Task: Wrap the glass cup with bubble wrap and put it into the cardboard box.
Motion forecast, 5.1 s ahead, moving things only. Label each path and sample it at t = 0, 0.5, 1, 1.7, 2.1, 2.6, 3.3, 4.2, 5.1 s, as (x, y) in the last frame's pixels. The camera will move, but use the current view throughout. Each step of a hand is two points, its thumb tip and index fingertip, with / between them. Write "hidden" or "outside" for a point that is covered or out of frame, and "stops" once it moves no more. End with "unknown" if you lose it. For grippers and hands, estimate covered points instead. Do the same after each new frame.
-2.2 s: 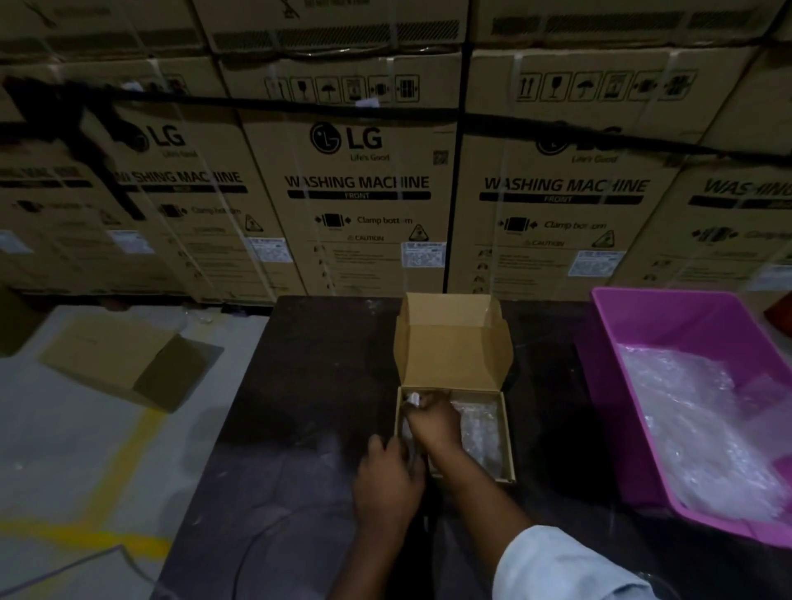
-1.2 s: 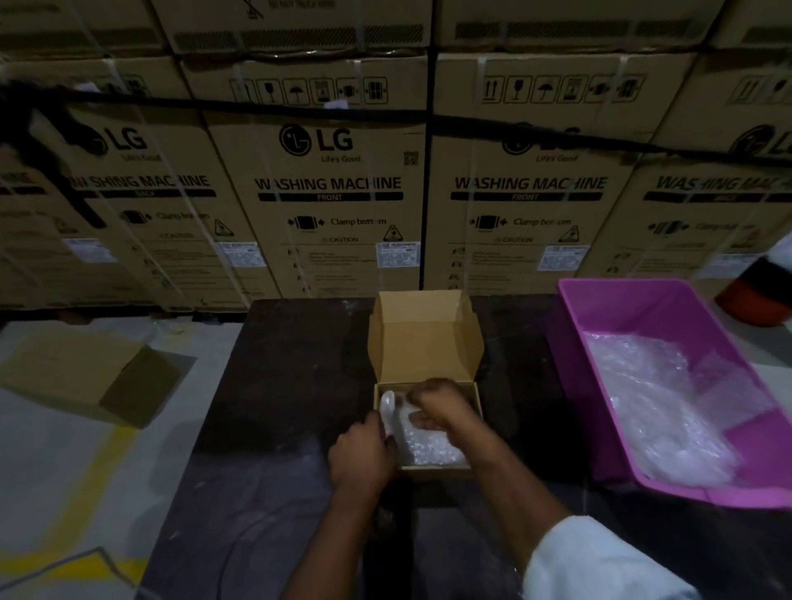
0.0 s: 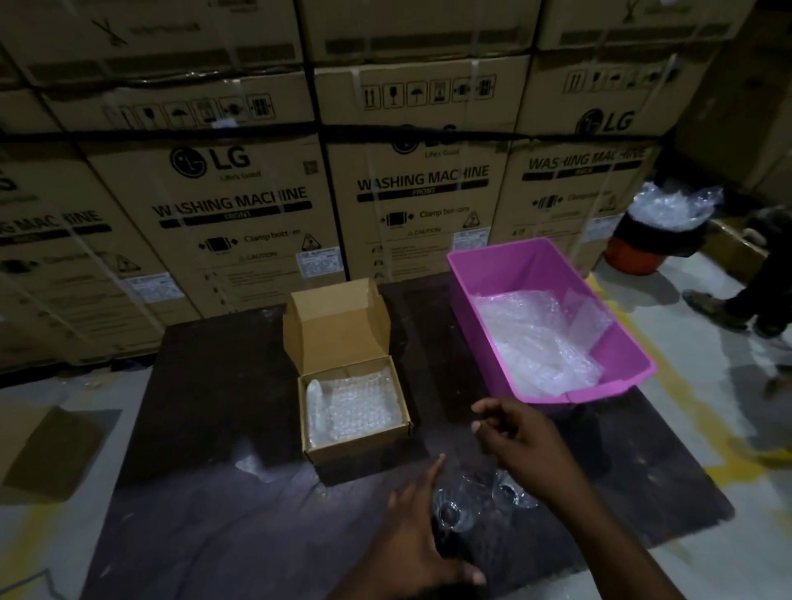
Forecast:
bubble wrap sheet: (532, 339) (532, 339) (532, 339) (533, 334) (536, 335) (531, 309) (537, 240) (569, 246) (592, 160)
left hand: (489, 574)/(443, 450) (484, 548)/(446, 450) (524, 331)/(524, 312) (504, 332)/(512, 323) (522, 327)/(517, 324) (526, 266)/(522, 268) (502, 199)/(503, 205) (487, 254)/(484, 245) (533, 137)/(531, 130)
right hand: (475, 428)/(473, 415) (539, 341)/(541, 330) (532, 340)/(538, 327) (557, 342)/(554, 334) (550, 334)/(555, 325) (557, 289)/(553, 295) (595, 237)/(593, 238) (647, 205)/(641, 206) (700, 86)/(696, 59)

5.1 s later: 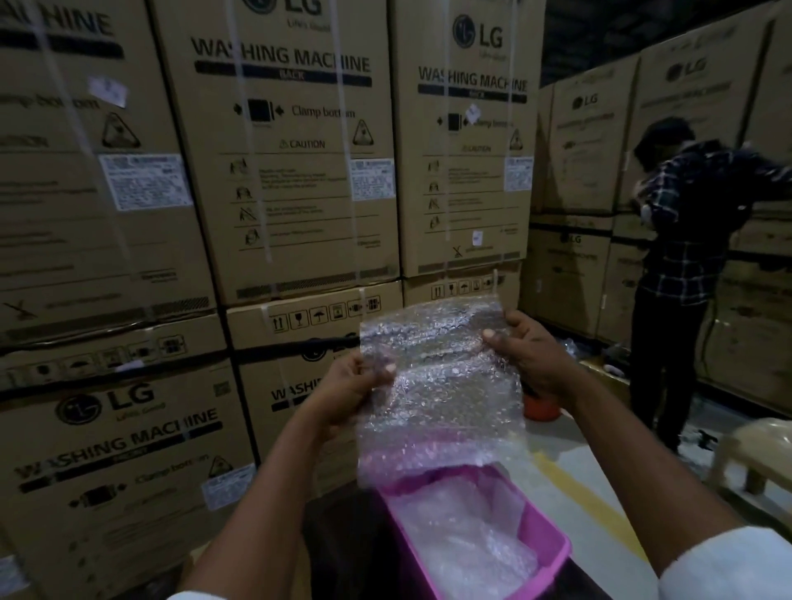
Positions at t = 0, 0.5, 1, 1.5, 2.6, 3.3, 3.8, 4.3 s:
bubble wrap sheet: (439, 386) (432, 402) (431, 395) (436, 397) (430, 368) (426, 359) (417, 353) (432, 365)
left hand: (395, 375)/(394, 368) (380, 363)/(373, 356) (377, 365)/(376, 359) (365, 367)/(370, 366) (374, 375)/(382, 349) (380, 367)/(379, 371) (373, 362)/(368, 355) (362, 370)/(387, 377)
right hand: (484, 335)/(475, 322) (483, 340)/(470, 346) (484, 356)/(478, 344) (505, 361)/(493, 358) (482, 342)/(472, 340) (487, 354)/(476, 350) (478, 352)/(470, 340) (497, 326)/(475, 342)

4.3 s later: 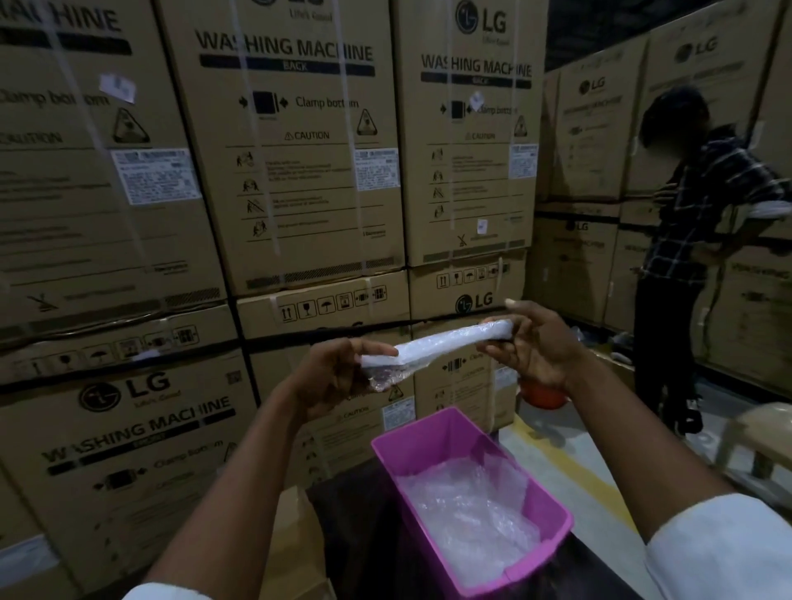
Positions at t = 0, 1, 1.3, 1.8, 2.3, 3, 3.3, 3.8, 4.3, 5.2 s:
bubble wrap sheet: (437, 346) (433, 363) (438, 385) (434, 356) (432, 369) (433, 356) (426, 374) (425, 436) outside outside
left hand: (370, 351)/(394, 358) (374, 407)/(371, 397) (383, 367)/(382, 346) (432, 353)/(430, 346) (417, 349)/(423, 341) (422, 384)/(424, 379) (410, 402)/(412, 399) (405, 474)/(404, 466) outside outside
right hand: (500, 308)/(478, 324) (483, 334)/(483, 324) (480, 347)/(477, 338) (450, 354)/(451, 331) (446, 339)/(435, 334) (436, 348)/(444, 330) (422, 390)/(419, 372) (416, 457)/(415, 437) outside outside

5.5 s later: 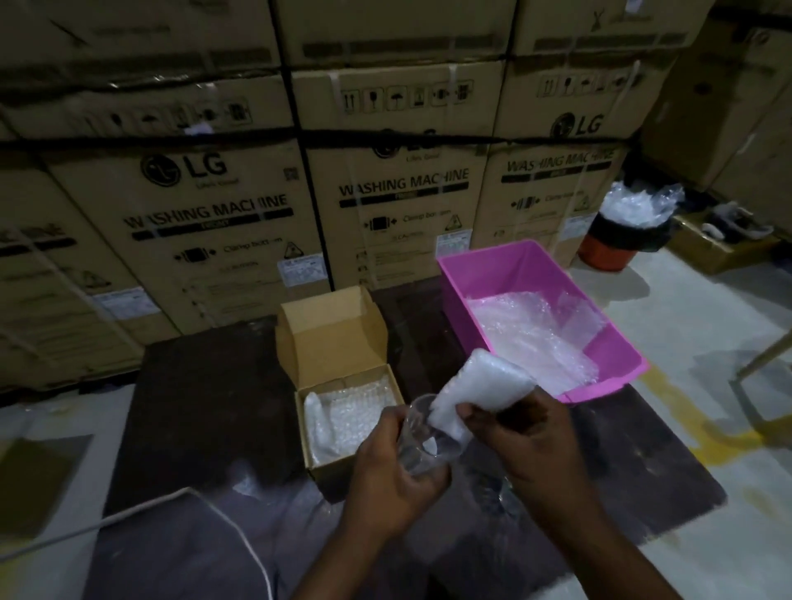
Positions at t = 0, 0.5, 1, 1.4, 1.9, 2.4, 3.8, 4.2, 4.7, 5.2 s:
bubble wrap sheet: (480, 390) (384, 391) (363, 401) (348, 411) (352, 414) (305, 357) (334, 409) (336, 414) (332, 416) hidden
clear glass cup: (427, 439) (373, 403) (359, 402) (346, 411) (349, 415) (302, 363) (330, 410) (336, 415) (335, 416) hidden
left hand: (445, 464)/(428, 424) (394, 425)/(371, 382) (381, 425)/(357, 377) (366, 431)/(343, 384) (367, 432)/(341, 396) (337, 372)/(310, 356) (327, 430)/(327, 413) (332, 429)/(327, 412) (332, 432)/(325, 405) (423, 363)/(425, 362)
right hand: (457, 417)/(468, 386) (393, 400)/(391, 389) (365, 391)/(345, 375) (351, 405)/(357, 405) (375, 374)/(372, 353) (283, 346)/(296, 318) (346, 410)/(336, 392) (348, 413)/(326, 392) (340, 416)/(330, 401) (512, 304)/(508, 293)

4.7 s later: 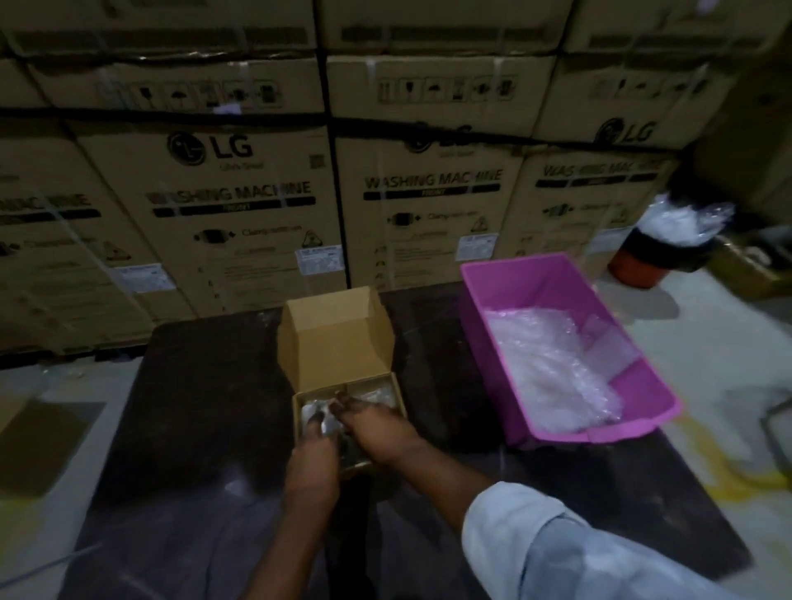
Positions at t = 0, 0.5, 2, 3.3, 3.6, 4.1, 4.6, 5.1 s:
bubble wrap sheet: (551, 369) (551, 369) (547, 365) (687, 86) (684, 84) (680, 119) (641, 61) (626, 105)
left hand: (331, 441)/(326, 411) (434, 384)/(436, 383) (545, 340)/(545, 332) outside outside outside outside outside
right hand: (341, 424)/(333, 407) (538, 329)/(534, 315) (579, 337)/(580, 325) outside outside outside outside outside

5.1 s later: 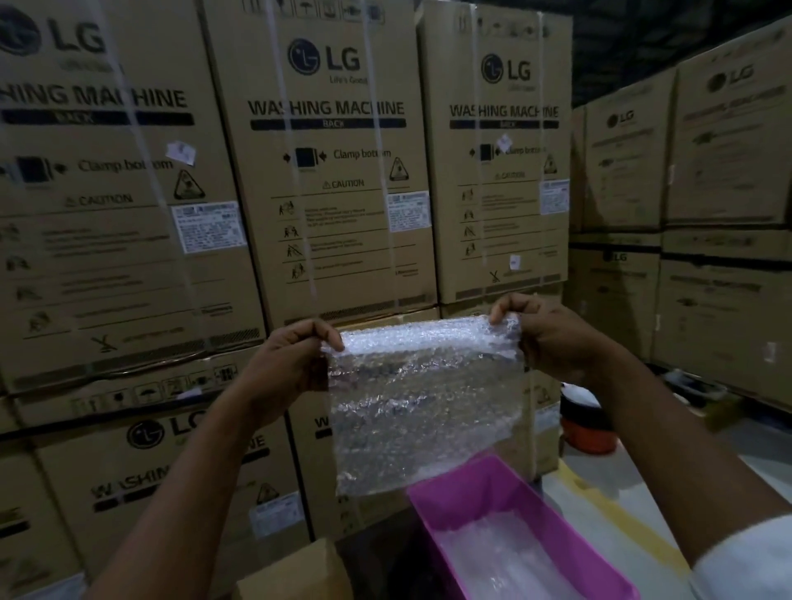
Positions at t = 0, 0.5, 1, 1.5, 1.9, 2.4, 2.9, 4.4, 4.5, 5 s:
bubble wrap sheet: (424, 398) (419, 392) (416, 412) (416, 383) (425, 394) (415, 373) (417, 387) (414, 357) (411, 356) (417, 369)
left hand: (325, 342)/(341, 352) (342, 368)/(342, 340) (312, 361)/(327, 372) (347, 381)/(343, 349) (345, 374)/(341, 373) (359, 373)/(351, 332) (355, 391)/(359, 378) (352, 391)/(361, 369) (349, 392)/(359, 370) (348, 397)/(362, 377)
right hand: (500, 323)/(491, 325) (476, 345)/(472, 324) (490, 342)/(480, 351) (477, 353)/(472, 331) (486, 353)/(481, 342) (476, 349)/(473, 315) (476, 375)/(458, 348) (480, 365)/(459, 343) (481, 352)/(463, 339) (475, 359)/(462, 345)

